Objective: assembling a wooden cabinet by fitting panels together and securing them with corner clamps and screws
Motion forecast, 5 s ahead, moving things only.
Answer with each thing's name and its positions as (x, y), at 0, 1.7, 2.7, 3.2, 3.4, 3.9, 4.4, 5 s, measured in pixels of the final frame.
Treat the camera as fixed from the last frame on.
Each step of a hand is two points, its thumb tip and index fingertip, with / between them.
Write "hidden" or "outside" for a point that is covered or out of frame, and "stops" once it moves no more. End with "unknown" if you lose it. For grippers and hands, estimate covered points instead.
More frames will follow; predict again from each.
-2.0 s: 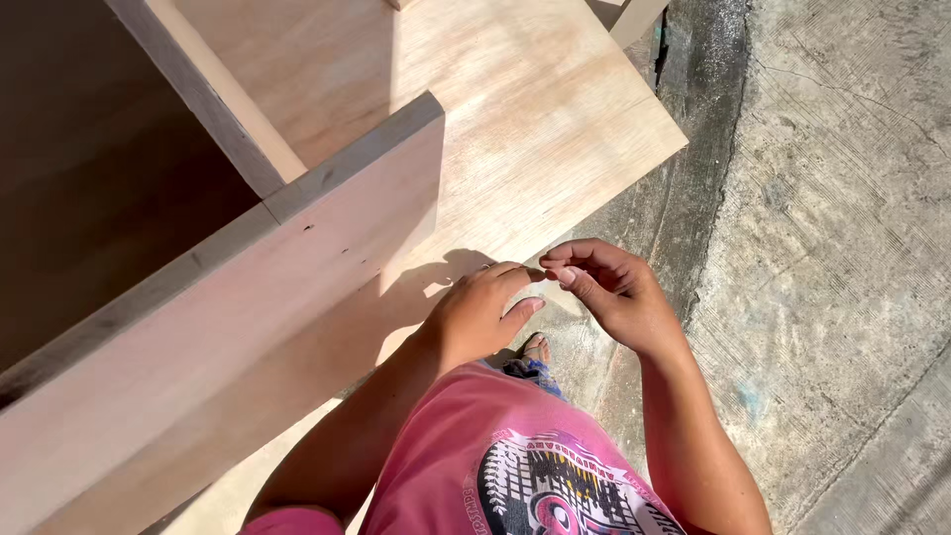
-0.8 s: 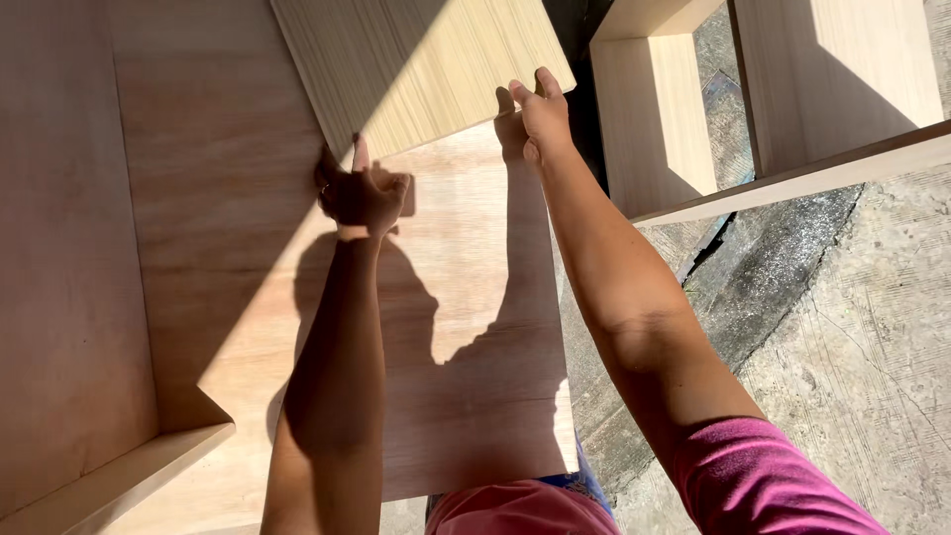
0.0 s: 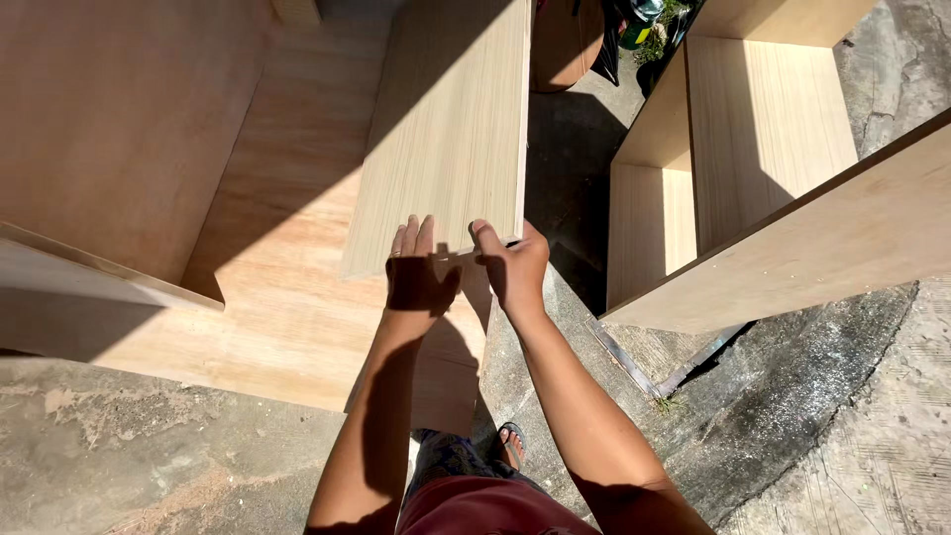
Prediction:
light wooden shelf panel: (446, 131) outside outside outside outside outside outside outside
left hand: (456, 273)/(429, 218) outside outside outside outside outside outside outside
right hand: (472, 219)/(485, 227) outside unknown

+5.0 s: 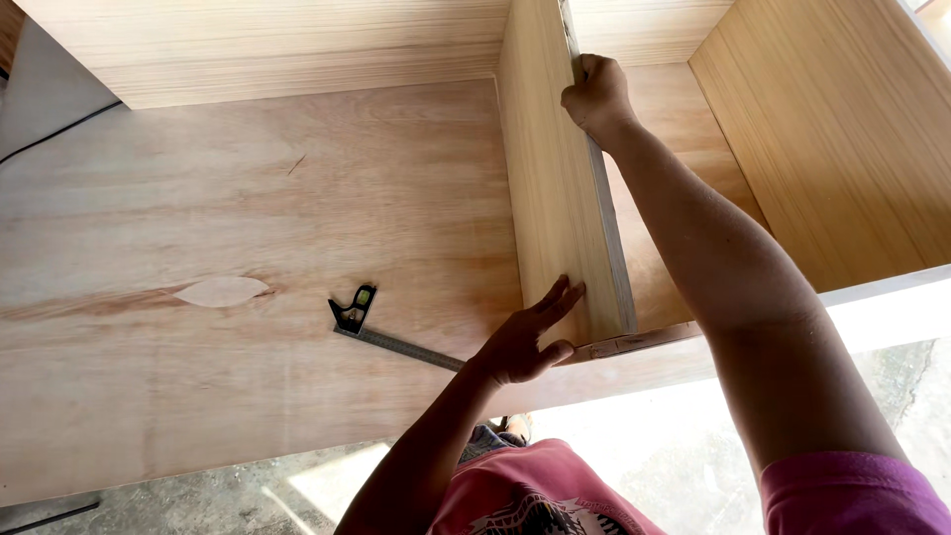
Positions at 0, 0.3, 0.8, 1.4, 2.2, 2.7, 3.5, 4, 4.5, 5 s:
light wooden shelf panel: (562, 181) (562, 183) (559, 179) (567, 206) (573, 247) (573, 249) (575, 260) (581, 266) (586, 268) (590, 269)
left hand: (575, 346)/(581, 286) (599, 377)/(590, 295) (602, 378)/(591, 304) (547, 381)/(574, 338) (550, 379)/(566, 341) (556, 381)/(572, 343) (514, 360)/(545, 345) (567, 341)/(558, 326) stops
right hand: (584, 106)/(597, 85) (587, 110)/(597, 90) (583, 108)/(582, 94) (603, 219)/(626, 141) (641, 269)/(647, 251) (647, 272)/(646, 240) (657, 303)/(666, 237) (660, 295)/(687, 298) (664, 288)/(660, 276) (669, 284)/(677, 289)

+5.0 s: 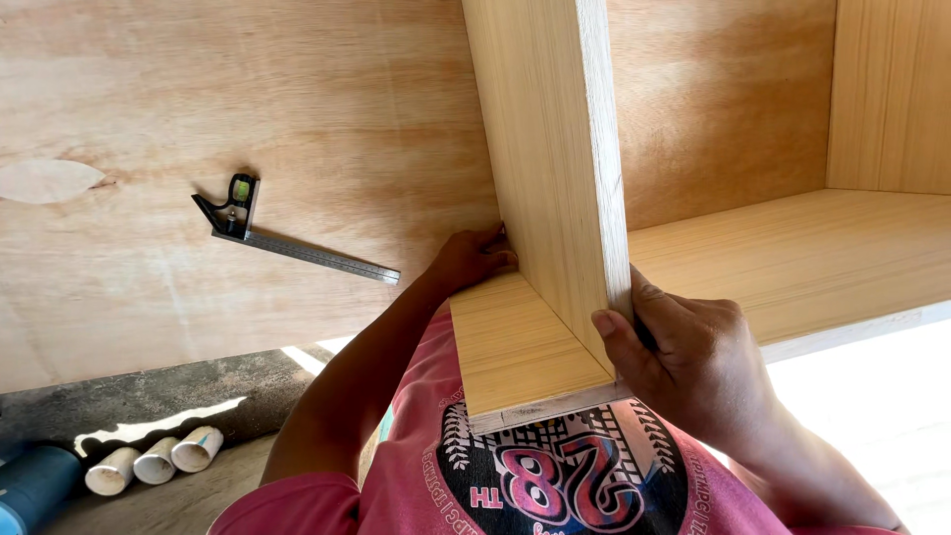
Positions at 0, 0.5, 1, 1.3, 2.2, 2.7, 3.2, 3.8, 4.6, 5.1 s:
light wooden shelf panel: (550, 163) (555, 164) (558, 165) (554, 166) (542, 105) (534, 69) (544, 110) (544, 110) (544, 110) hidden
left hand: (515, 258)/(507, 219) (514, 257)/(504, 218) (511, 255)/(503, 221) (512, 257)/(502, 221) (510, 258)/(504, 225) (484, 237)/(467, 206) (443, 259)/(425, 219) outside (831, 446)/(841, 425) outside
right hand: (611, 315)/(623, 316) (608, 318)/(643, 335) (609, 323)/(647, 342) (612, 321)/(636, 335) (606, 315)/(640, 337) (613, 327)/(628, 244) (649, 343)/(674, 248) (702, 459)/(714, 435) outside outside

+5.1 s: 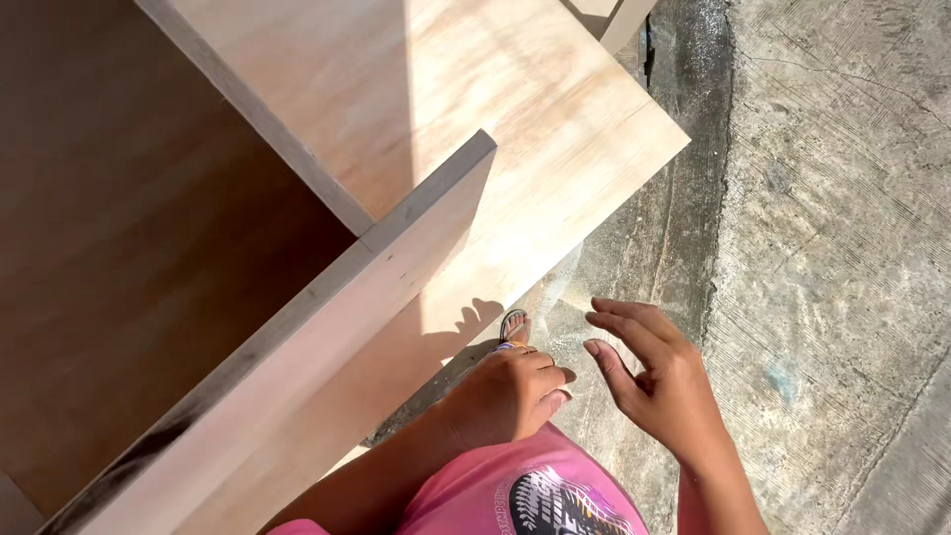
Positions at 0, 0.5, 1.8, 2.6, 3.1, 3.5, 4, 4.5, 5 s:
left hand: (562, 394)/(563, 382) (655, 152)/(649, 158) outside outside outside outside outside outside outside
right hand: (589, 341)/(584, 318) (703, 97)/(691, 90) outside outside outside outside outside outside outside

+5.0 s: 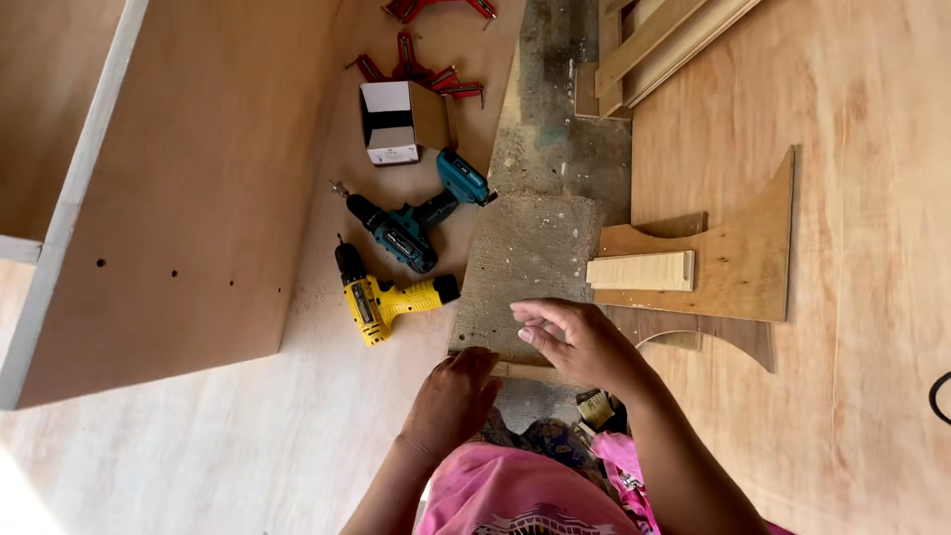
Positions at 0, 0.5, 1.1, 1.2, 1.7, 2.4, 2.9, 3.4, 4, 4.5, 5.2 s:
green pencil: hidden outside outside outside outside outside outside outside (578, 225) (505, 465) outside
red corner clamps: (438, 9) (438, 9) (438, 9) (438, 9) outside outside (517, 57) (595, 120) (665, 275) (623, 463) outside
yellow and black tape measure: hidden outside outside outside outside outside outside (487, 30) (573, 220) (518, 406) outside
left hand: (497, 388)/(500, 363) (502, 226)/(498, 211) (515, 85)/(497, 73) (507, 74)/(491, 66) (518, 34)/(503, 25) outside/(473, 17) (505, 40)/(489, 57) (582, 99)/(565, 121) (653, 242)/(645, 262) (628, 438)/(618, 462) outside
right hand: (525, 339)/(514, 314) (539, 47)/(532, 42) outside outside (428, 21)/(406, 7) outside outside (492, 26)/(471, 45) (548, 229)/(570, 252) (493, 436)/(513, 443) outside

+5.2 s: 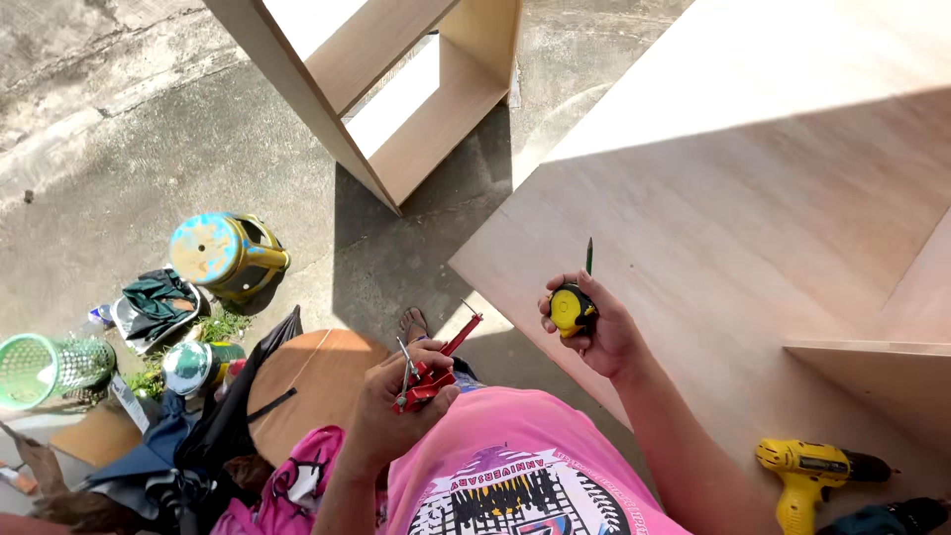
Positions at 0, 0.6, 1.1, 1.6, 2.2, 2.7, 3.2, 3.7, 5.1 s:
green pencil: (588, 263) (577, 172) (652, 158) (694, 128) outside outside outside outside outside
red corner clamps: (429, 374) (456, 92) (574, 51) outside outside outside outside outside outside
yellow and black tape measure: (572, 311) (542, 218) (594, 203) (629, 161) (782, 29) outside outside outside outside
left hand: (452, 386)/(449, 369) (463, 112)/(472, 100) (567, 71)/(583, 65) outside outside outside outside outside outside
right hand: (579, 273)/(554, 286) (567, 166)/(546, 167) (639, 145)/(629, 146) (688, 112)/(676, 116) outside outside outside outside outside

